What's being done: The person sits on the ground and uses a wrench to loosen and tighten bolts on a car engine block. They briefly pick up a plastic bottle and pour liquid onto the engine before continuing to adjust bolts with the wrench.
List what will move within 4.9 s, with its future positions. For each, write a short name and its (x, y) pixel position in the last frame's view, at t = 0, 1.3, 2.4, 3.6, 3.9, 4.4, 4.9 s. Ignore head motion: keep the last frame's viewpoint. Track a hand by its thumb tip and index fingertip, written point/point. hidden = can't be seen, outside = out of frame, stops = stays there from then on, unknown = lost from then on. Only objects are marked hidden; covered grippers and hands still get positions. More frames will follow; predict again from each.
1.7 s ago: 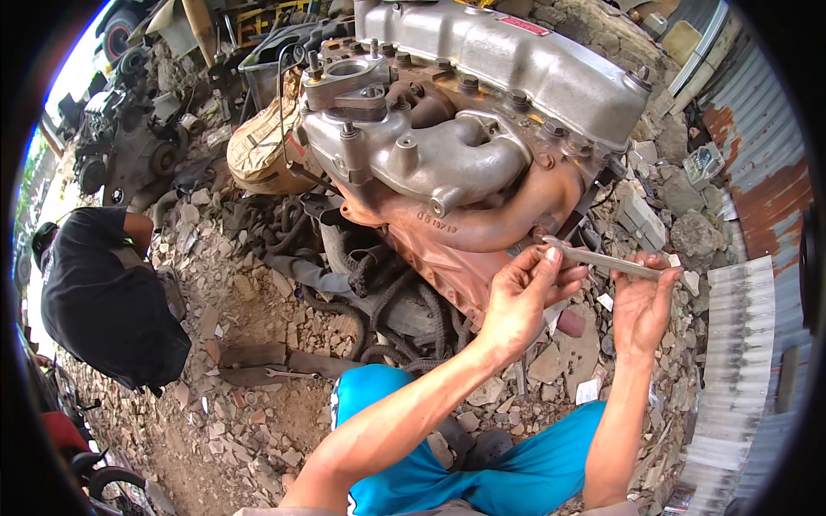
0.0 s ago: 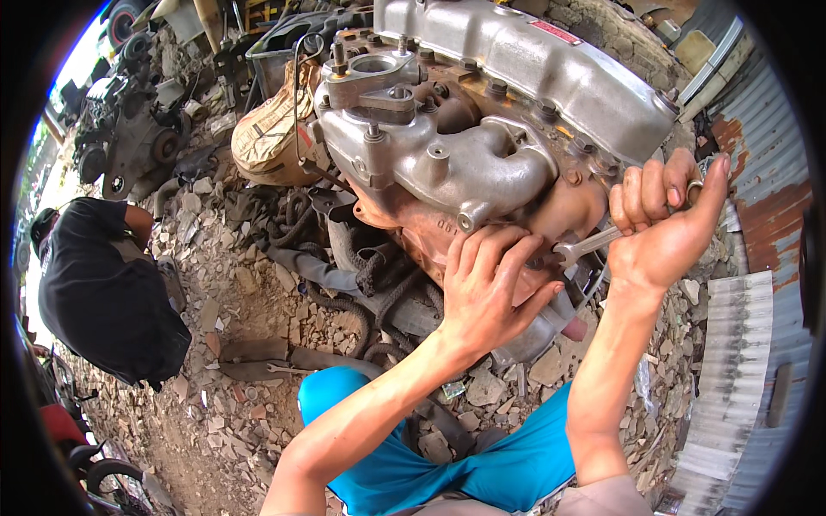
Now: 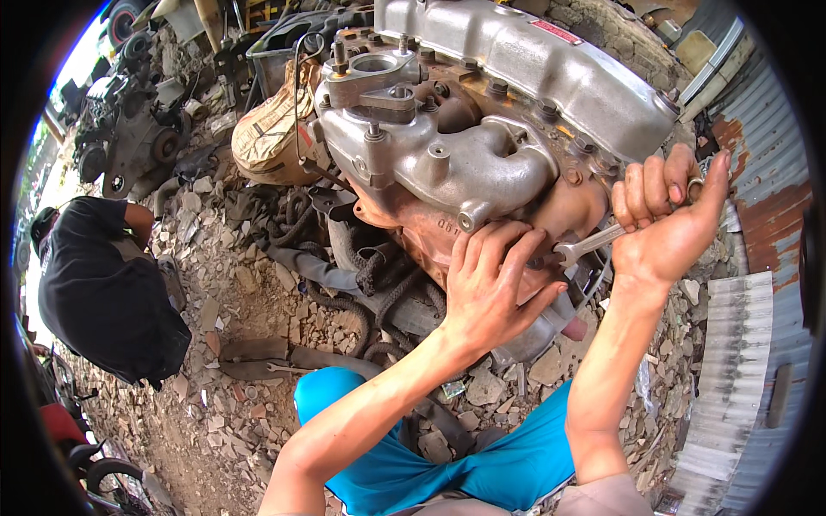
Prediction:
silver combination wrench: (623, 227) (627, 219) (645, 267) (631, 261) (627, 257) (625, 259) (634, 261)
left hand: (554, 285)/(539, 232) (578, 256)/(542, 217) (584, 273)/(543, 209) (553, 267)/(506, 214) (547, 279)/(499, 206) (558, 254)/(501, 190) (554, 252)/(494, 208)
right hand: (728, 160)/(681, 200) (712, 111)/(685, 177) (764, 239)/(728, 229) (725, 256)/(679, 268) (712, 231)/(666, 254) (698, 233)/(655, 250) (707, 221)/(672, 205)

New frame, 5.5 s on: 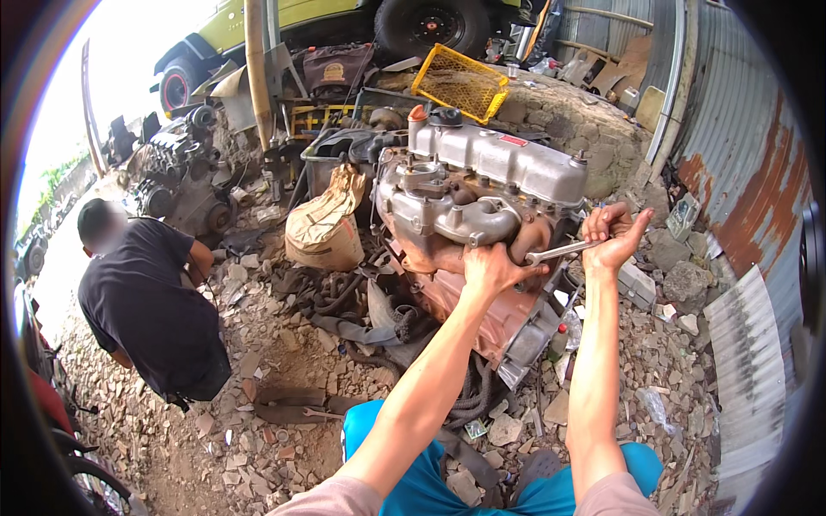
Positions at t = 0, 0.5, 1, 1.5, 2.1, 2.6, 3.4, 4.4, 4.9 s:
silver combination wrench: (572, 248) (567, 244) (570, 241) (565, 238) (563, 235) (562, 229) (558, 198) (583, 249) (587, 260)
left hand: (544, 274)/(501, 243) (535, 265)/(487, 254) (530, 277)/(489, 249) (535, 262)/(487, 248) (537, 254)/(488, 251) (540, 256)/(490, 251) (535, 280)/(498, 246) (522, 266)/(518, 256) (524, 269)/(516, 258)
right hand: (656, 213)/(609, 221) (638, 205)/(597, 225) (626, 190)/(594, 216) (612, 178)/(594, 206) (603, 170)/(591, 198) (601, 167)/(590, 195) (582, 118)/(575, 144) (648, 227)/(632, 243) (655, 237)/(640, 256)

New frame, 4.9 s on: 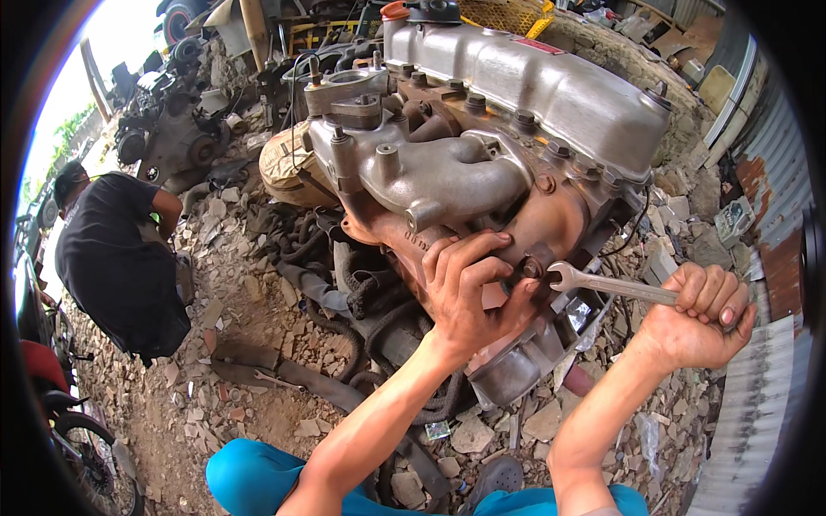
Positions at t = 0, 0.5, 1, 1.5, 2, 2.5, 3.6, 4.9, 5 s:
silver combination wrench: (638, 290) (637, 299) (632, 290) (625, 270) (624, 258) (622, 246) (612, 243) (611, 239) (614, 236)
left hand: (525, 277)/(512, 259) (528, 274)/(520, 264) (551, 296)/(502, 248) (558, 272)/(505, 225) (572, 264)/(509, 240) (582, 255)/(513, 241) (573, 264)/(502, 218) (584, 256)/(506, 220) (587, 256)/(508, 220)
right hand: (754, 302)/(722, 324) (764, 327)/(726, 342) (764, 319)/(721, 332) (776, 231)/(723, 273) (745, 154)/(728, 225) (718, 109)/(714, 181) (743, 159)/(686, 205) (713, 129)/(702, 203) (710, 127)/(703, 197)

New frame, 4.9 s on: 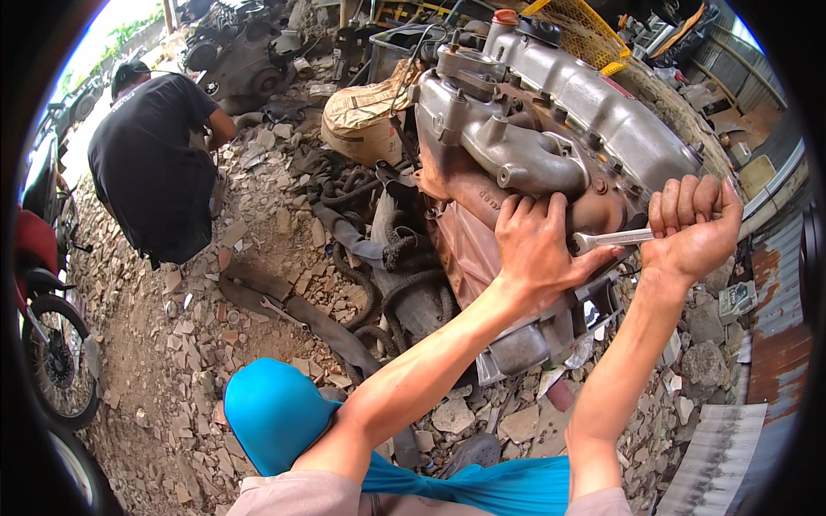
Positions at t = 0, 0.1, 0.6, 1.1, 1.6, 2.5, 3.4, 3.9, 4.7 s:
silver combination wrench: (641, 235) (644, 233) (603, 190) (656, 212) (663, 248) (625, 327) (619, 335) (619, 331) (655, 311)
left hand: (615, 251)/(560, 207) (617, 252)/(562, 208) (606, 234)/(562, 206) (595, 277)/(564, 206) (580, 271)/(576, 246) (564, 273)/(545, 258) (567, 264)/(555, 244) (550, 249)/(567, 248) (550, 259)/(561, 229)
right hand: (727, 177)/(709, 223) (725, 176)/(710, 219) (653, 82)/(651, 118) (727, 137)/(718, 174) (743, 202)/(724, 233) (697, 299)/(680, 313) (687, 317)/(666, 324) (676, 307)/(653, 314) (696, 320)/(687, 313)

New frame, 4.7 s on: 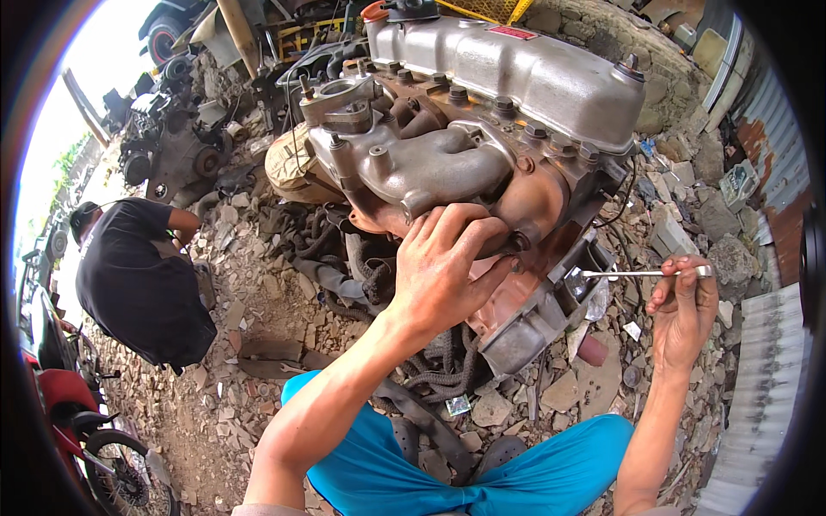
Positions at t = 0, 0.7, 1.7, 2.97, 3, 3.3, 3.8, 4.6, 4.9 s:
silver combination wrench: (639, 273) (617, 259) (577, 195) (540, 200) (540, 199) (538, 207) (543, 126) (581, 171) (687, 215)
left hand: (502, 259)/(498, 228) (510, 256)/(500, 235) (509, 258)/(477, 207) (502, 257)/(478, 205) (502, 256)/(476, 203) (499, 259)/(476, 203) (475, 264)/(466, 211) (489, 256)/(465, 204) (489, 268)/(465, 206)
right hand: (690, 271)/(679, 262) (702, 249)/(680, 234) (638, 121)/(595, 113) (595, 68)/(548, 107) (596, 68)/(548, 107) (598, 76)/(548, 116) (514, 101)/(503, 138) (555, 167)/(544, 191) (736, 129)/(705, 157)

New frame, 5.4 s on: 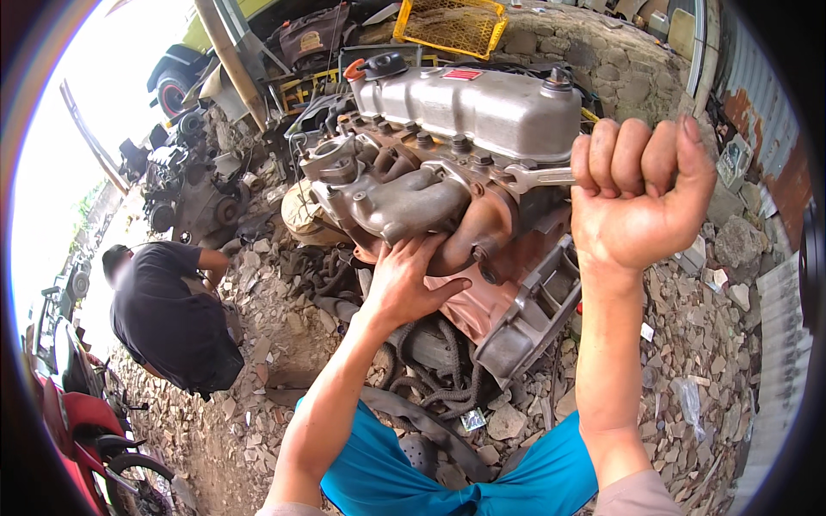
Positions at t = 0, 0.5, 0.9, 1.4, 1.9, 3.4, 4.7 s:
silver combination wrench: (583, 175) (512, 177) (495, 180) (518, 186) (517, 168) (598, 309) (591, 253)
left hand: (466, 285)/(443, 234) (466, 287)/(447, 237) (470, 288)/(449, 240) (469, 281)/(453, 242) (475, 279)/(454, 242) (474, 280)/(445, 237) (460, 261)/(430, 233)
right hand: (692, 128)/(659, 190) (572, 118)/(567, 179) (542, 128)/(543, 181) (598, 141)/(576, 196) (555, 83)/(556, 147) (611, 226)/(617, 268) (591, 239)/(585, 262)

